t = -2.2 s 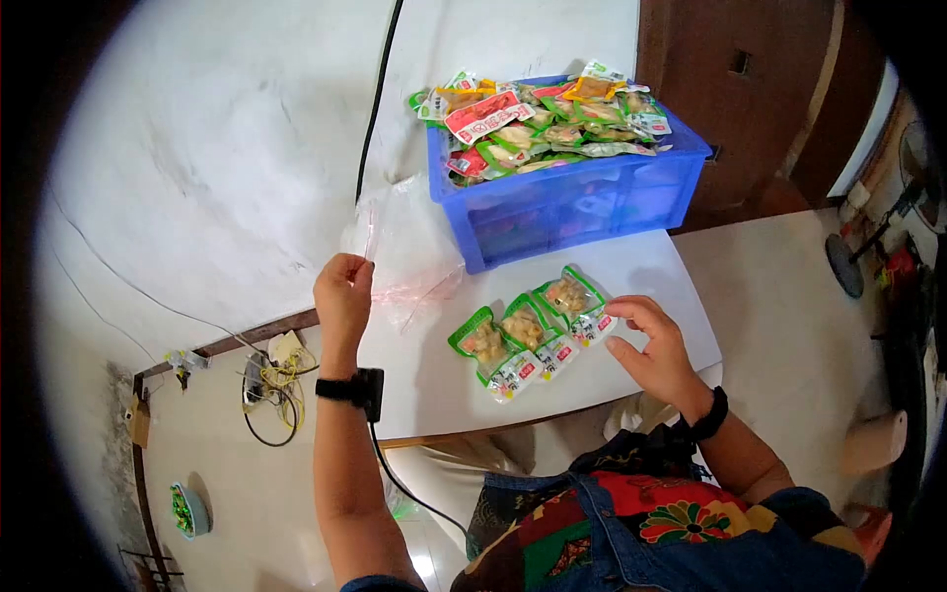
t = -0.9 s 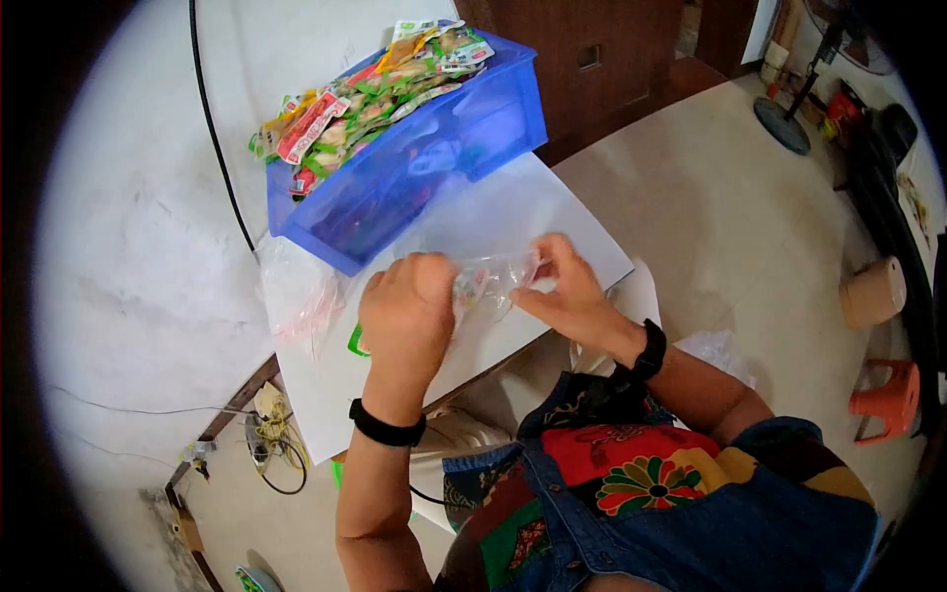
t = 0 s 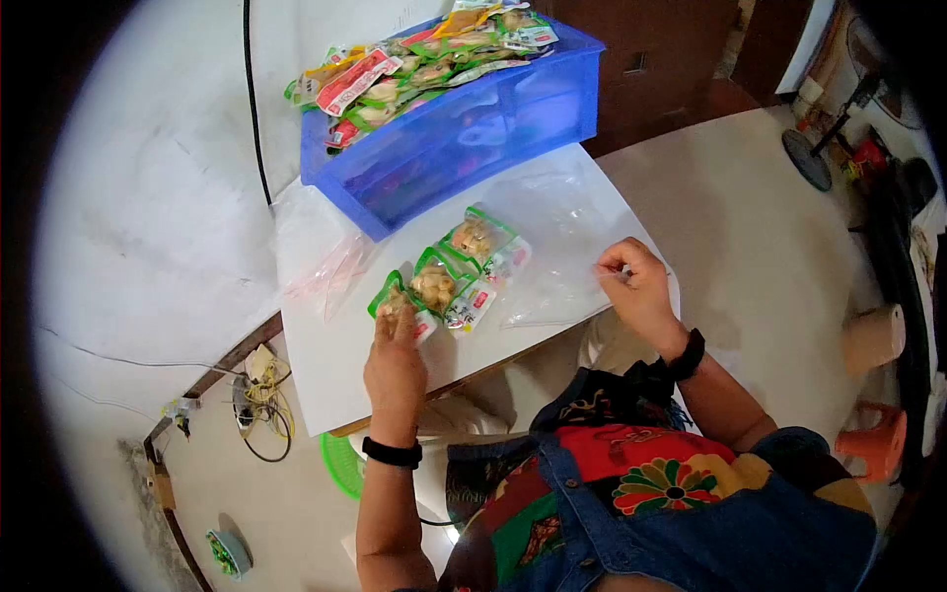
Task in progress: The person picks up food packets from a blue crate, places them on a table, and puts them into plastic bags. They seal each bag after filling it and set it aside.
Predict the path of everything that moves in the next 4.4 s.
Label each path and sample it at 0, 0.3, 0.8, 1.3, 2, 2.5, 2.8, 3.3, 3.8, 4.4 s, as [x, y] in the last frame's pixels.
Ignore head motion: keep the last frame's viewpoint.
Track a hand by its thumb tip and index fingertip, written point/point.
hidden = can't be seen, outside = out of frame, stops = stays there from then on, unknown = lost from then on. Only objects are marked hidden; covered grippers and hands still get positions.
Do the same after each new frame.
clear zip bag: [545, 252] [544, 250] [565, 244] [610, 245] [586, 233] [587, 225] [582, 244] [589, 241] [601, 241] [612, 221]
small green snack packet: [400, 306] [387, 319] [536, 321] [575, 268] [575, 250] [568, 211] [586, 198] stops
small green snack packet: [485, 244] [485, 244] [485, 244] [485, 244] [485, 244] [485, 244] [485, 244] [470, 198] [602, 331] [605, 246]
left hand: [409, 338]/[404, 299] [372, 347]/[369, 318] [510, 338]/[516, 319] [548, 302]/[545, 287] [576, 305]/[560, 304] [566, 265]/[563, 271] [534, 278]/[526, 262] [473, 228]/[474, 225] [569, 376]/[575, 375] [589, 284]/[586, 279]
right hand: [598, 265]/[606, 264] [582, 262]/[593, 267] [568, 292]/[582, 291] [566, 329]/[584, 321] [607, 297]/[614, 289] [601, 293]/[605, 277] [609, 289]/[613, 284] [618, 280]/[621, 277] [623, 269]/[625, 266] [624, 280]/[623, 275]

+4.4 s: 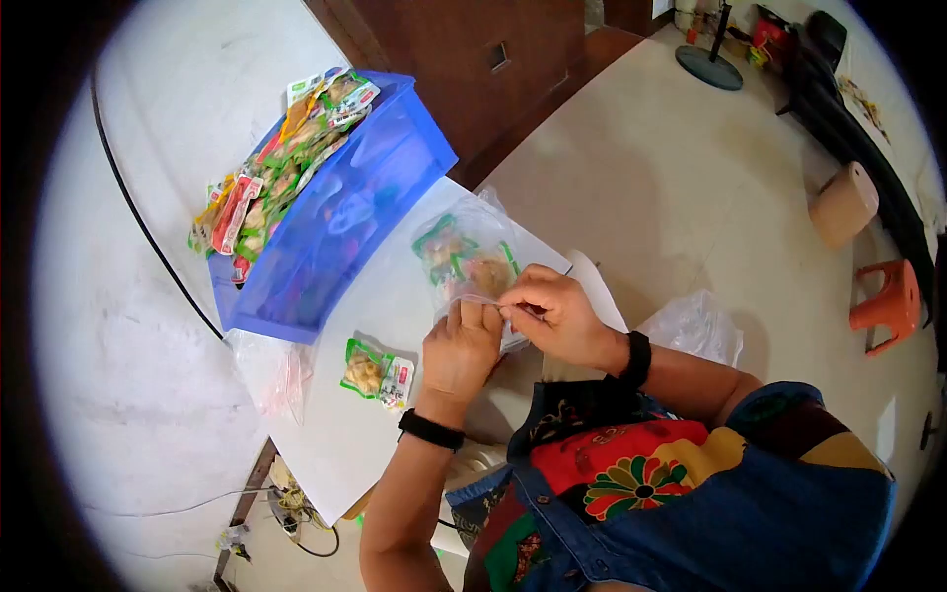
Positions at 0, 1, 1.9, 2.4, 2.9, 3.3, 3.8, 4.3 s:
clear zip bag: [473, 259] [458, 296] [459, 275] [463, 270] [464, 260] [462, 267] [452, 283] [403, 314]
small green snack packet: [376, 373] [376, 373] [401, 401] [461, 347] [470, 258] [468, 238] [450, 256] hidden
small green snack packet: [490, 277] [496, 237] [496, 237] [496, 237] [496, 237] [496, 237] [496, 237] hidden
left hand: [490, 320]/[483, 318] [424, 391]/[418, 383] [367, 401]/[379, 399] [452, 380]/[449, 365] [479, 292]/[470, 287] [462, 281]/[452, 243] [408, 363]/[419, 345] [343, 359]/[340, 354]
right hand: [509, 311]/[506, 307] [504, 320]/[504, 317] [491, 307]/[495, 307] [502, 295]/[506, 294] [488, 315]/[487, 311] [492, 332]/[494, 326] [520, 348]/[507, 346] [485, 277]/[492, 265]

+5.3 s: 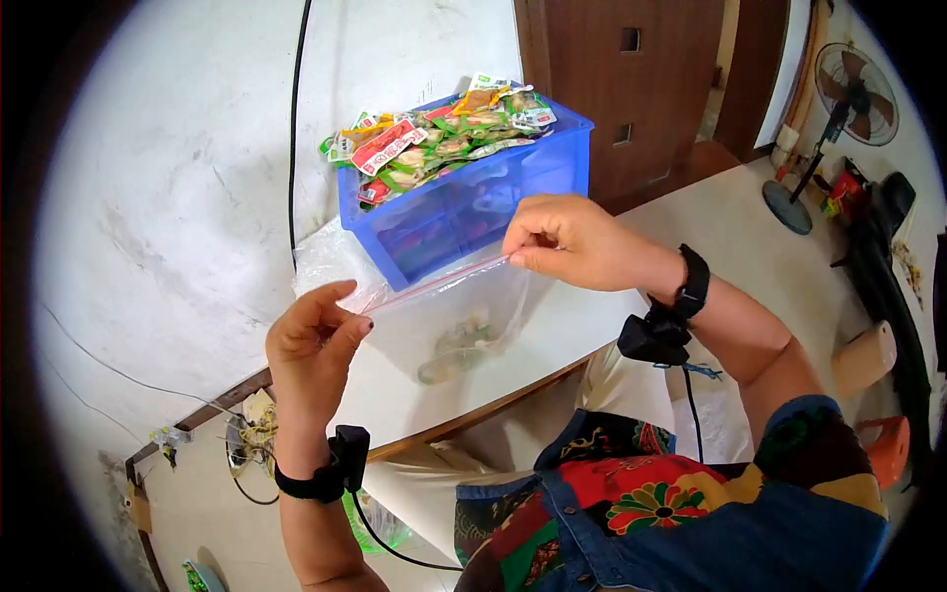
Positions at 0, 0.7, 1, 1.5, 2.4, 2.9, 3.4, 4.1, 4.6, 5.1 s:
clear zip bag: [451, 315] [439, 326] [432, 324] [431, 320] [434, 319] [443, 337] [356, 391] [332, 499] [374, 505] hidden
left hand: [362, 315]/[357, 309] [342, 325]/[348, 321] [332, 321]/[336, 309] [331, 307]/[321, 281] [340, 319]/[338, 324] [374, 298]/[372, 307] [267, 373]/[269, 385] [273, 493]/[274, 489] [338, 506]/[338, 503] [200, 364]/[207, 368]
right hand: [516, 259]/[523, 247] [485, 254]/[496, 258] [482, 247]/[494, 253] [463, 260]/[483, 260] [475, 249]/[492, 252] [429, 283]/[425, 254] [428, 312]/[435, 306] [459, 386]/[460, 384] [460, 392]/[459, 385] [494, 364]/[494, 355]

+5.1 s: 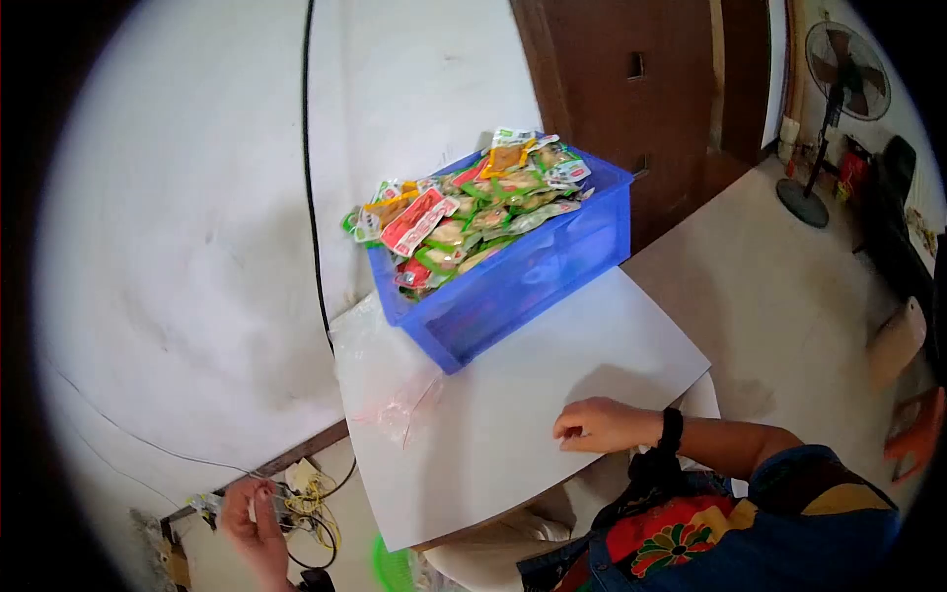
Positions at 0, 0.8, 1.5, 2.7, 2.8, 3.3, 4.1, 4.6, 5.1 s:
red snack packet: [417, 221] [417, 221] [417, 221] [417, 221] [417, 221] [417, 221] [439, 216] [446, 194] [446, 194]
green and white chicken packet: hidden hidden hidden [419, 226] [401, 216] [551, 352] [569, 381] stops
green and white chicken packet: hidden hidden hidden [455, 248] [455, 248] [455, 248] [455, 248] [458, 251] [424, 243]
left hand: [257, 485]/[265, 488] [502, 197]/[495, 183] [473, 188]/[464, 191] [402, 203]/[396, 210] [384, 199]/[380, 210] [521, 346]/[518, 352] [419, 249]/[422, 248] [446, 261]/[445, 235] [417, 231]/[406, 230]
right hand: [565, 446]/[563, 435] [636, 377]/[638, 376] [636, 378]/[639, 376] [632, 376]/[636, 373] [632, 375]/[635, 374] [600, 371]/[600, 330] [588, 402]/[569, 385] [585, 429]/[566, 393] [583, 430]/[566, 391]

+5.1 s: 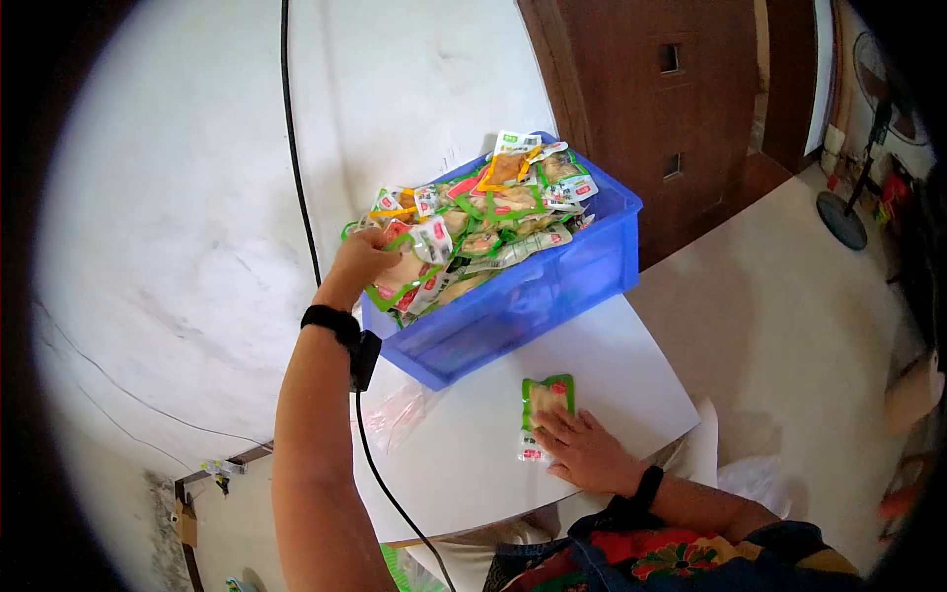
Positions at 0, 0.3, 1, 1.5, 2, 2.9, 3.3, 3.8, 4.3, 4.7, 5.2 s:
green and white chicken packet: [410, 265] [415, 296] [498, 445] [456, 423] stops
green and white chicken packet: [503, 200] [503, 200] [503, 200] [503, 200] [511, 202] [464, 184] [417, 400] [443, 448] [416, 439] stops
clear zip bag: hidden hidden hidden hidden hidden hidden hidden [368, 367] [368, 367] [362, 370] [506, 437]
left hand: [400, 256]/[391, 252] [389, 290]/[386, 289] [510, 410]/[516, 396] [459, 217]/[449, 222] [499, 223]/[472, 225] [409, 163]/[418, 178] [386, 355]/[393, 363] [491, 486]/[479, 443] [380, 415]/[369, 410] [345, 401]/[347, 401] [531, 476]/[526, 477]
right hand: [552, 468]/[540, 429] [554, 467]/[539, 428] [557, 462]/[544, 434] [556, 462]/[546, 432] [555, 462]/[545, 434] [552, 460]/[545, 432] [553, 463]/[543, 431] [532, 477]/[521, 432] [490, 459]/[481, 417] [506, 464]/[501, 434] [542, 455]/[558, 397]

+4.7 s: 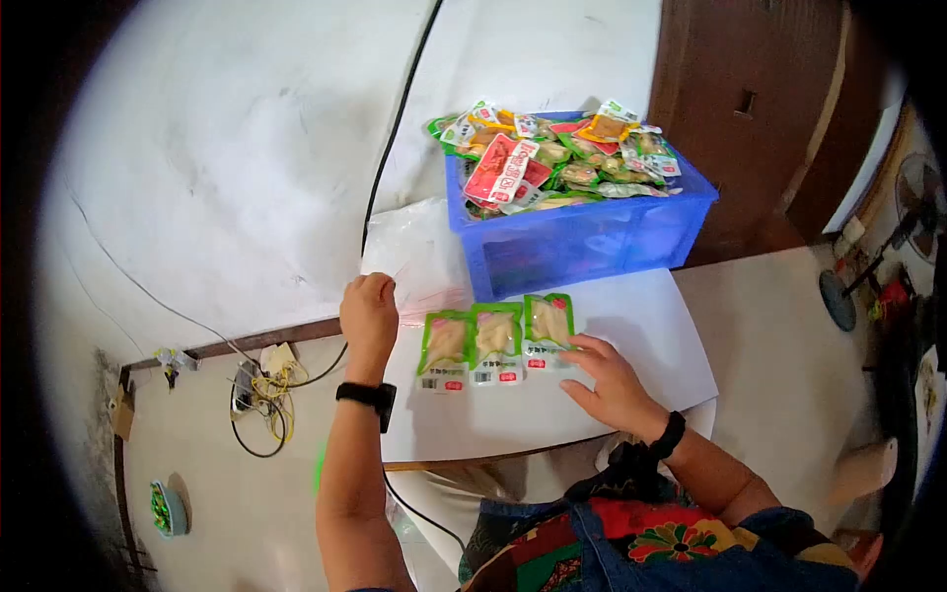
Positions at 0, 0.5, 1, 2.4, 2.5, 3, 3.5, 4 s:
green and white chicken packet: [549, 330] [549, 330] [549, 330] [541, 424] [537, 428] [606, 435] [600, 383] [611, 390]
clear zip bag: [414, 259] [577, 352] [630, 348] [626, 337] [625, 337] [624, 345] [625, 355] [634, 352]
left hand: [392, 283]/[391, 285] [600, 394]/[598, 392] [632, 401]/[640, 384] [532, 455]/[536, 453] [524, 459]/[529, 456] [584, 453]/[586, 450] [597, 407]/[593, 403] [606, 423]/[615, 396]
right hand: [564, 383]/[565, 351] [615, 373]/[641, 320] [672, 395]/[675, 391] [653, 383]/[653, 379] [652, 384]/[652, 379] [649, 390]/[650, 385] [632, 409]/[634, 405] [637, 411]/[641, 409]

